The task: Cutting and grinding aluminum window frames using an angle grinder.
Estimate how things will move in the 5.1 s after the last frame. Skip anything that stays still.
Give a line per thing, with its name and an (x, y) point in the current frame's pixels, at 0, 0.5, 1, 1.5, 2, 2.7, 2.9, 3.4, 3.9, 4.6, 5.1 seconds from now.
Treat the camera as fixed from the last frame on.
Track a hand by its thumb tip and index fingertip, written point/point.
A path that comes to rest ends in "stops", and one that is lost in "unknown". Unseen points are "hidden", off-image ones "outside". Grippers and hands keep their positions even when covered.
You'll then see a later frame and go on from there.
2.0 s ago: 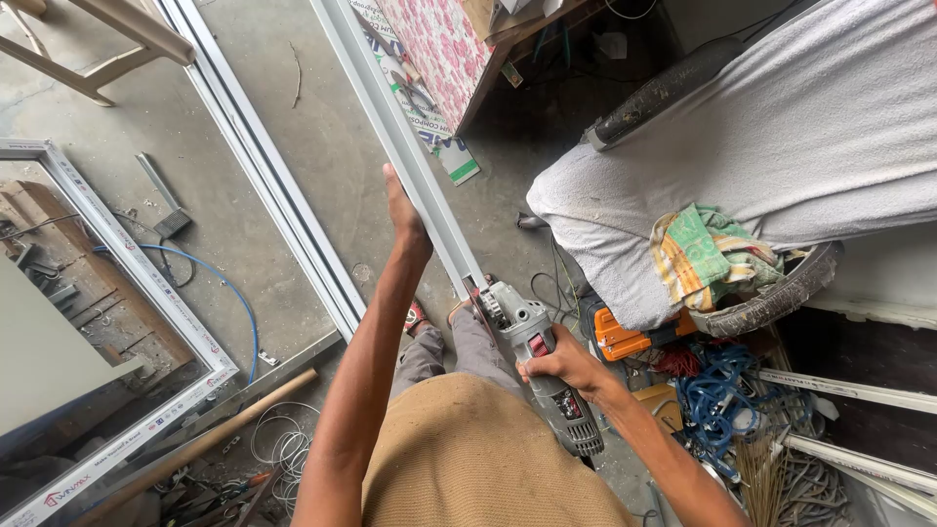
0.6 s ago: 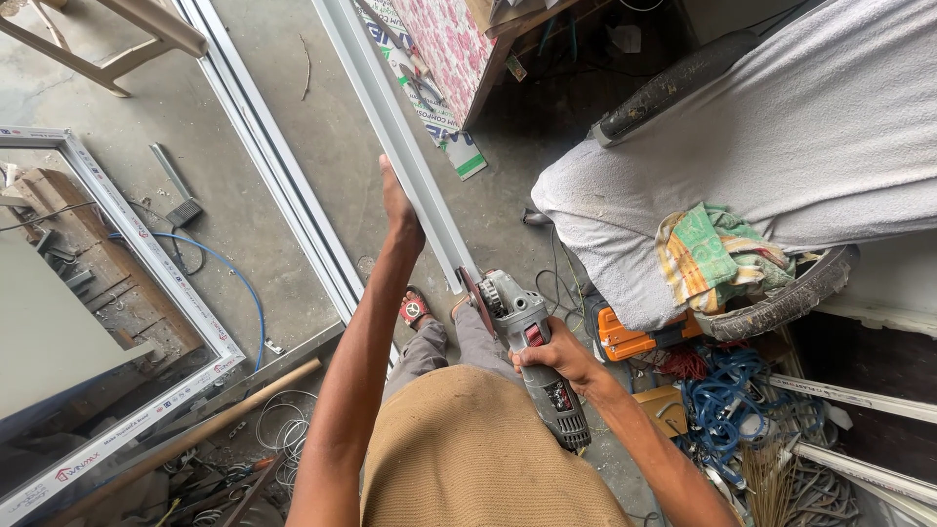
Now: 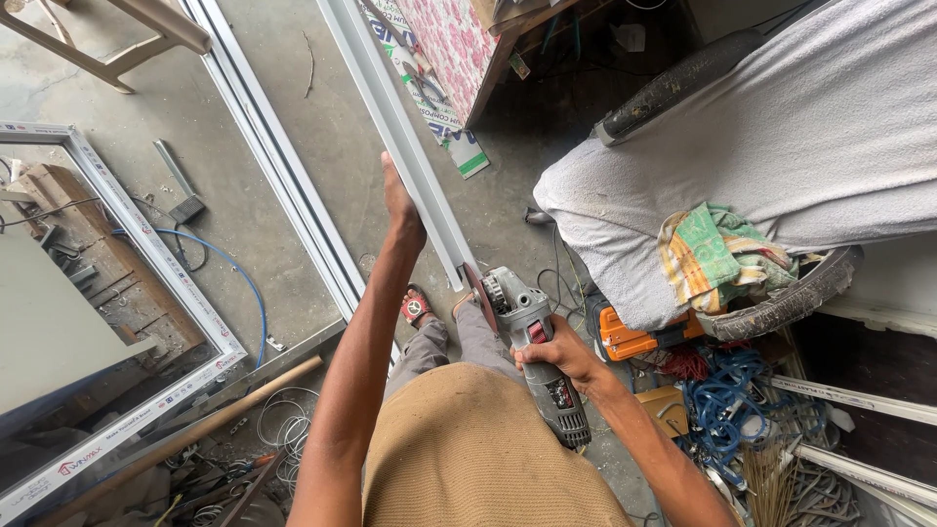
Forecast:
gray angle grinder: (537, 353) (541, 352) (547, 361) (553, 361) (550, 334) (560, 311) (582, 305) (539, 329) (555, 357) (485, 346) (495, 352)
white aluminum window frame: (395, 135) (410, 135) (422, 136) (422, 126) (439, 86) (441, 56) (441, 54) (442, 40) (442, 30) (474, 51) (474, 46)
left hand: (384, 156)/(422, 163) (396, 155)/(433, 158) (403, 152)/(438, 154) (408, 150)/(444, 152) (434, 143)/(469, 153) (449, 140)/(484, 170) (450, 140)/(485, 169) (456, 144)/(491, 164) (462, 145)/(496, 163) (472, 137)/(504, 163) (477, 142)/(511, 169)
right hand: (521, 355)/(517, 342) (527, 356)/(521, 343) (532, 367)/(528, 355) (537, 367)/(534, 353) (533, 371)/(584, 343) (539, 341)/(595, 328) (554, 333)/(598, 326) (512, 357)/(576, 351) (540, 347)/(557, 343) (506, 322)/(495, 317) (513, 329)/(501, 323)

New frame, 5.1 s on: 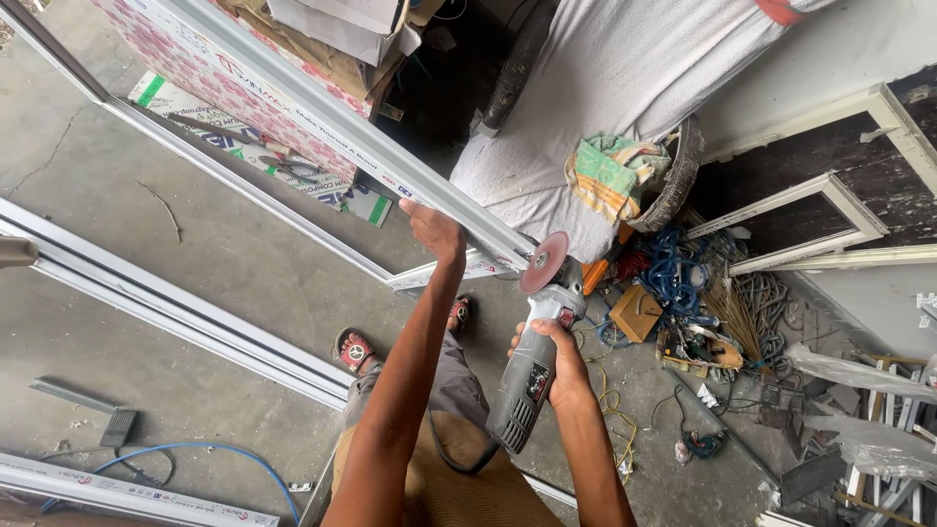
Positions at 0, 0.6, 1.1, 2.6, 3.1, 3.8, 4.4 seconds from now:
gray angle grinder: (537, 351) (592, 346) (626, 327) (628, 327) (567, 335) (545, 314) (570, 283)
white aluminum window frame: (344, 132) (293, 186) (173, 122) (133, 110) (174, 97) (154, 75) (142, 81)
left hand: (400, 202)/(438, 203) (414, 264)/(424, 256) (211, 81)/(0, 36) (373, 225)/(359, 231) (289, 149)/(295, 166) (291, 137)/(285, 141) (292, 146)/(285, 154)
right hand: (539, 324)/(523, 326) (600, 323)/(584, 317) (635, 299)/(617, 303) (614, 326)/(609, 310) (568, 388)/(606, 336) (549, 363)/(587, 311) (567, 330)/(598, 289)

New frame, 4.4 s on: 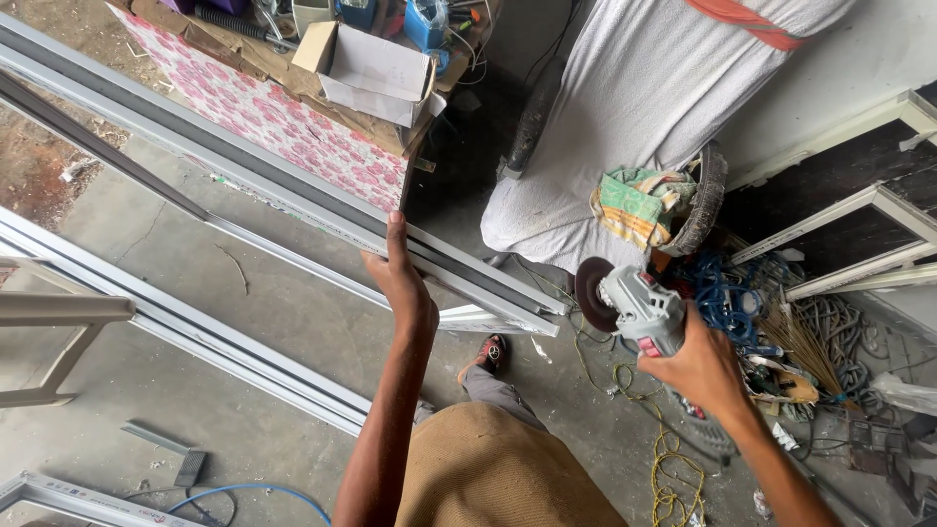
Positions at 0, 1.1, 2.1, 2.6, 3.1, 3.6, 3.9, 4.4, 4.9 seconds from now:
gray angle grinder: (641, 312) (640, 314) (578, 353) (623, 366) (628, 398) (613, 380) (613, 365) stops
white aluminum window frame: (278, 179) (282, 169) (293, 183) (247, 228) (273, 274) (304, 288) (316, 285) stops
left hand: (394, 217)/(379, 219) (394, 210)/(387, 208) (403, 215)/(398, 220) (365, 259)/(364, 252) (288, 298)/(301, 264) (292, 307)/(296, 268) (300, 304)/(309, 265) (297, 301)/(311, 262) (301, 301)/(309, 272)
right hand: (643, 358)/(669, 317) (637, 357)/(667, 316) (557, 361)/(568, 349) (615, 386)/(604, 365) (643, 422)/(619, 412) (616, 404)/(588, 389) (618, 387)/(588, 371) (624, 384)/(591, 367) (615, 387)/(589, 368)

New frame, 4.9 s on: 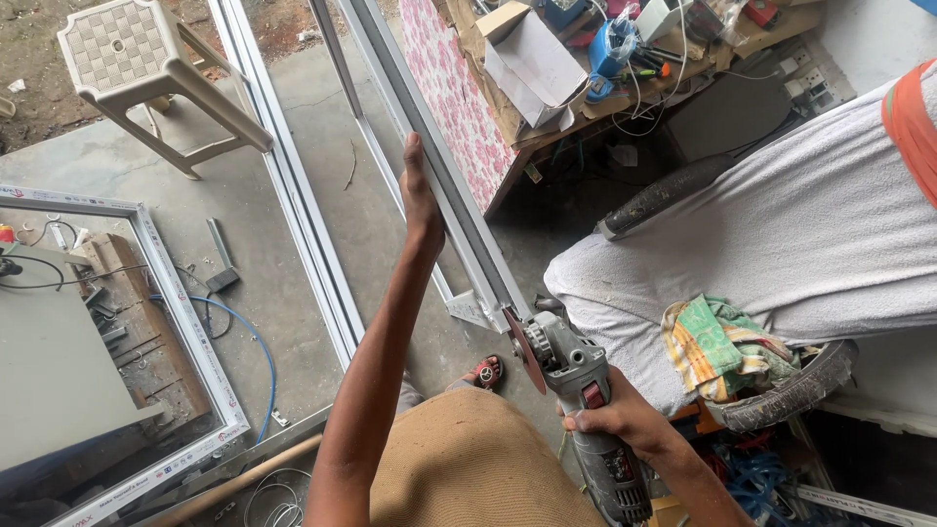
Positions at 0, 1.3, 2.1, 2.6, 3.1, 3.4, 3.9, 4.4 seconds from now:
gray angle grinder: (589, 407) (589, 409) (591, 410) (593, 413) (604, 424) (604, 422) (606, 412) (612, 423)
white aluminum window frame: (432, 154) (439, 158) (446, 158) (450, 160) (460, 164) (460, 162) (466, 158) (463, 148)
left hand: (415, 148)/(432, 152) (421, 148)/(429, 145) (428, 148)/(444, 156) (429, 143)/(447, 150) (435, 143)/(459, 153) (434, 138)/(462, 144) (444, 139)/(474, 155) (440, 134)/(464, 140)
right hand: (575, 425)/(565, 400) (576, 425)/(565, 390) (581, 425)/(565, 390) (577, 428)/(566, 391) (590, 438)/(579, 407) (593, 435)/(581, 403) (591, 424)/(576, 392) (603, 439)/(583, 400)

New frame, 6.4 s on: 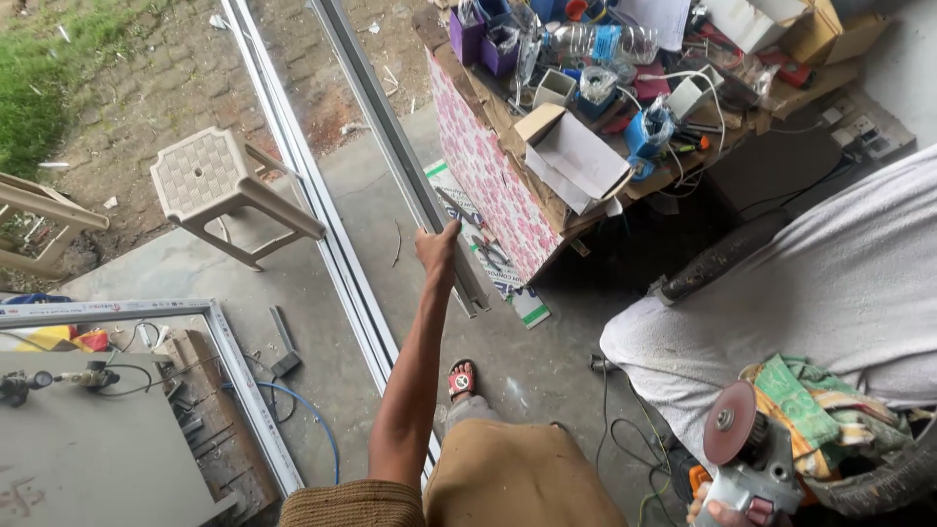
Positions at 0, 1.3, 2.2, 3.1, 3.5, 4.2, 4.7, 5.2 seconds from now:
gray angle grinder: (754, 476) (652, 515) (602, 473) (608, 468) (603, 467) (603, 465) stops
white aluminum window frame: (395, 154) (424, 248) (429, 259) (432, 261) (430, 259) (430, 259) (422, 259) (420, 260)
left hand: (456, 223)/(438, 224) (451, 297)/(456, 296) (436, 297)/(452, 295) (433, 294)/(465, 291) (436, 295)/(459, 291) (434, 296)/(458, 290) (430, 298)/(446, 296) (428, 299)/(439, 295)
right hand: (717, 511)/(716, 481) (638, 521)/(622, 504) (577, 471)/(579, 448) (584, 471)/(586, 444) (581, 468)/(583, 442) stops

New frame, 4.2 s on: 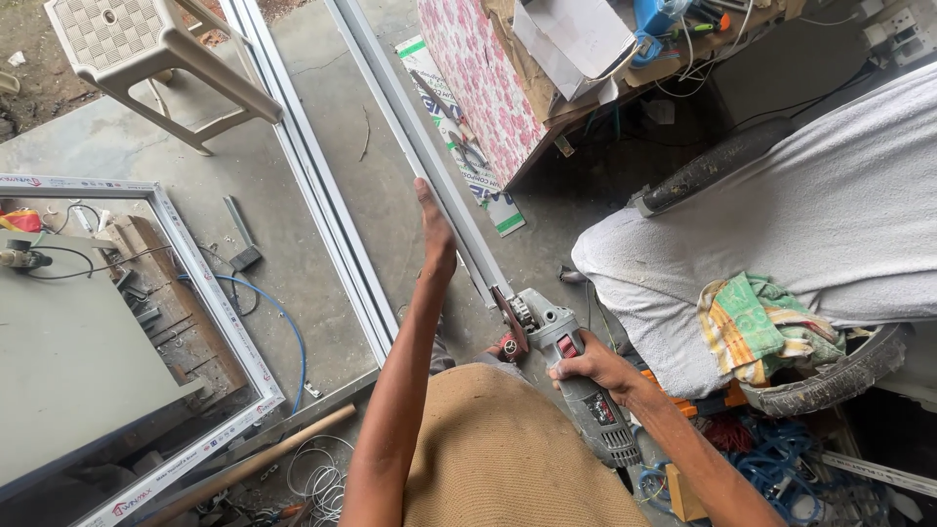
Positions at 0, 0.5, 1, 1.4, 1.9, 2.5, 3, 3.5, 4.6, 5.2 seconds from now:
gray angle grinder: (575, 370) (570, 368) (570, 366) (571, 366) (573, 366) (574, 369) (573, 372) (573, 374) (550, 340) (546, 332)
white aluminum window frame: (414, 143) (405, 143) (403, 143) (403, 146) (407, 147) (412, 148) (416, 148) (426, 148) (430, 115) (440, 106)
left hand: (417, 185)/(442, 185) (411, 188)/(428, 191) (410, 188)/(421, 188) (413, 190)/(426, 194) (415, 188)/(429, 193) (419, 189)/(432, 190) (421, 189)/(440, 191) (426, 187)/(449, 188) (435, 161)/(468, 183) (453, 162)/(479, 191)
right hand: (555, 372)/(555, 349) (550, 369)/(553, 349) (552, 367)/(552, 343) (553, 366)/(552, 347) (557, 367)/(554, 353) (557, 370)/(554, 358) (557, 372)/(553, 360) (558, 375)/(554, 357) (531, 377)/(574, 361) (527, 366)/(579, 347)

